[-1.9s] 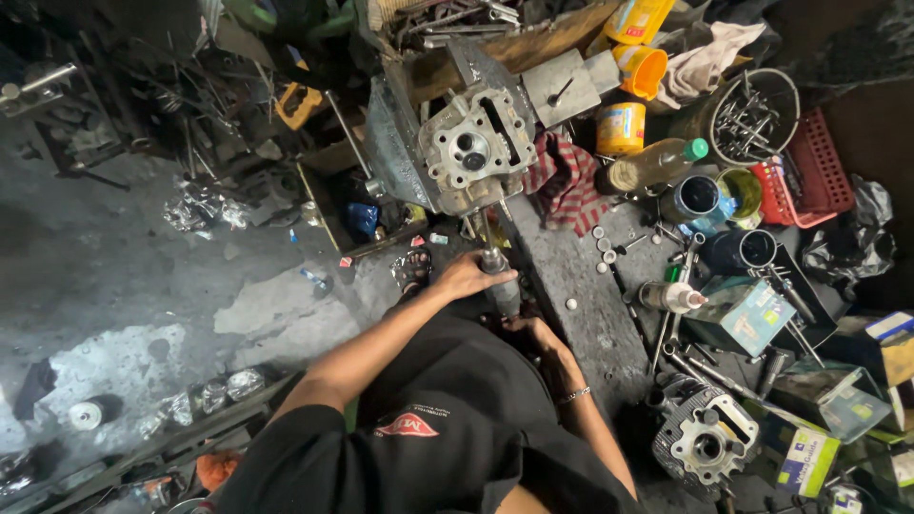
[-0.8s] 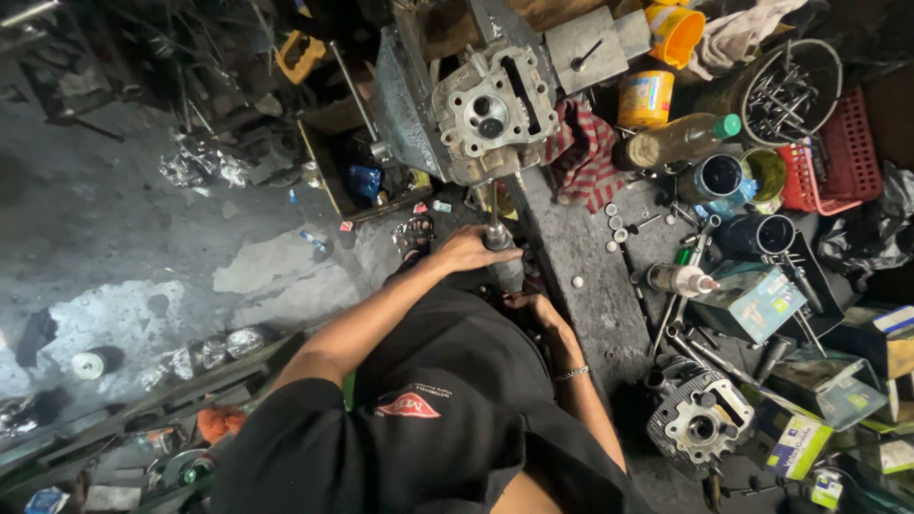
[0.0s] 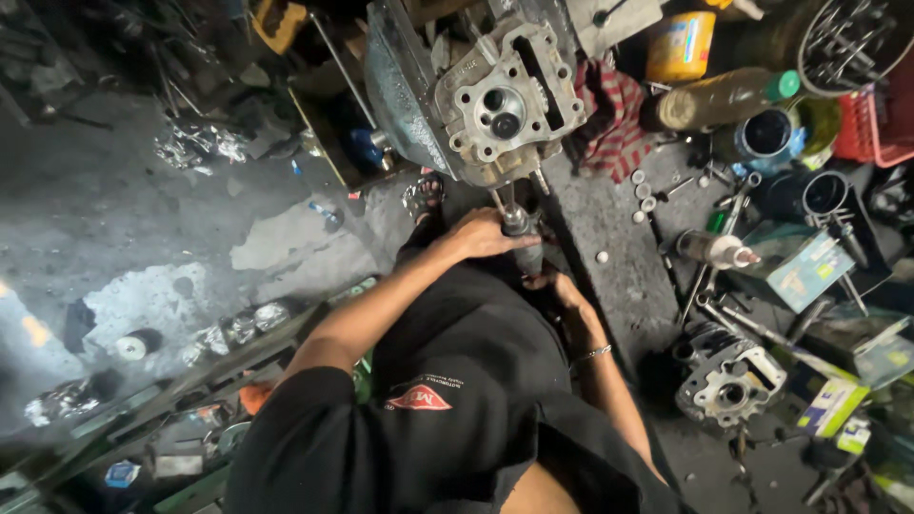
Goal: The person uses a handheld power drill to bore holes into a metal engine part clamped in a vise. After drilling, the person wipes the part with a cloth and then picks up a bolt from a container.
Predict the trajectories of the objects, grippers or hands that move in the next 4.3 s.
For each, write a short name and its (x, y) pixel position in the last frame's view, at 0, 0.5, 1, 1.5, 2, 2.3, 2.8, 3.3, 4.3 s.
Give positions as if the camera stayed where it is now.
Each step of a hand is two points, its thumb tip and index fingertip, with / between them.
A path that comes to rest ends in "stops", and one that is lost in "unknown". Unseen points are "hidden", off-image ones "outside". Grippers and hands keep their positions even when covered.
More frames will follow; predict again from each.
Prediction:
gray handheld power drill: (526, 247) (534, 267) (534, 277) (531, 249) (520, 229) (523, 227) stops
left hand: (534, 244)/(519, 225) (532, 263)/(516, 249) (519, 246)/(542, 227) (540, 188)/(534, 182) (537, 147)/(523, 148) (536, 141)/(526, 141) (542, 146)/(533, 147) (536, 152)/(530, 146) (539, 154)/(537, 154)
right hand: (530, 281)/(519, 271) (533, 299)/(527, 288) (528, 308)/(523, 293) (528, 288)/(520, 279) (521, 268)/(515, 262) (521, 269)/(513, 258) (531, 268)/(528, 250) (529, 266)/(521, 255) (536, 265)/(528, 256)

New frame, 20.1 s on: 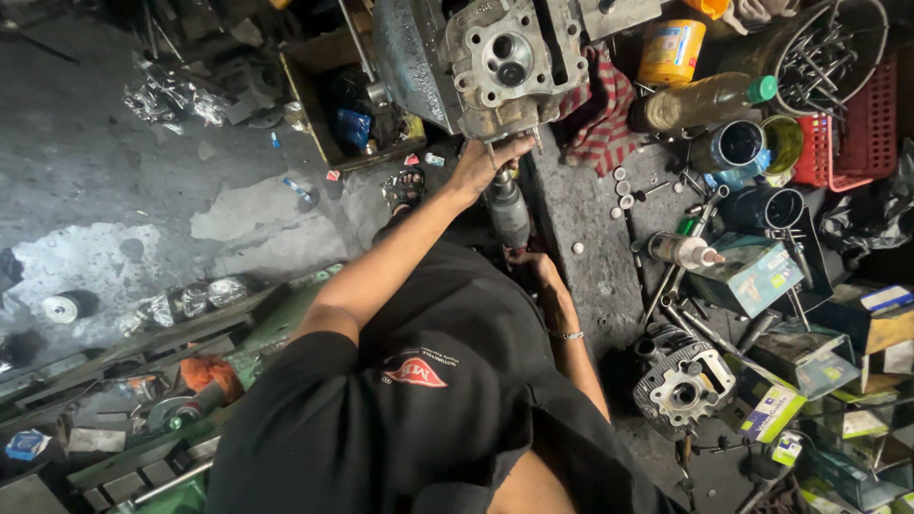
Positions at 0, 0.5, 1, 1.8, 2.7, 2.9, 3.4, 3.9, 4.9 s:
left hand: (529, 143)/(524, 135) (529, 139)/(524, 131) (529, 139)/(523, 133) (508, 131)/(523, 141) (507, 126)/(522, 130) (504, 130)/(521, 131) (487, 154)/(491, 144) (488, 150)/(490, 144) (494, 152)/(502, 142)
right hand: (511, 255)/(507, 250) (513, 256)/(508, 252) (513, 254)/(511, 254) (509, 257)/(501, 258) (512, 265)/(504, 264) (514, 266)/(510, 265) (502, 269)/(493, 264) (502, 269)/(495, 259) (510, 272)/(502, 260)

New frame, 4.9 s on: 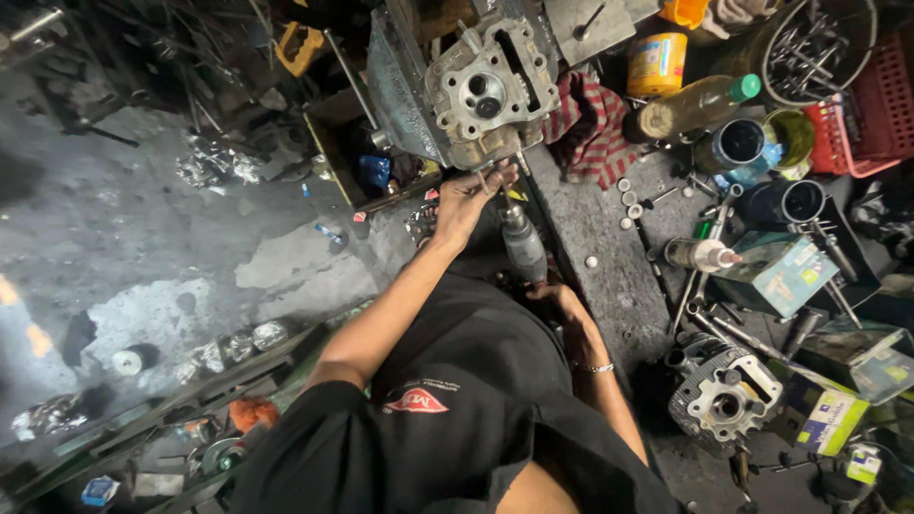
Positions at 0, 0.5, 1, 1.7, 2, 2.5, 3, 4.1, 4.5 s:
left hand: (499, 178)/(507, 168) (498, 176)/(509, 163) (498, 180)/(495, 197) (498, 182)/(513, 179) (500, 176)/(517, 172) stops

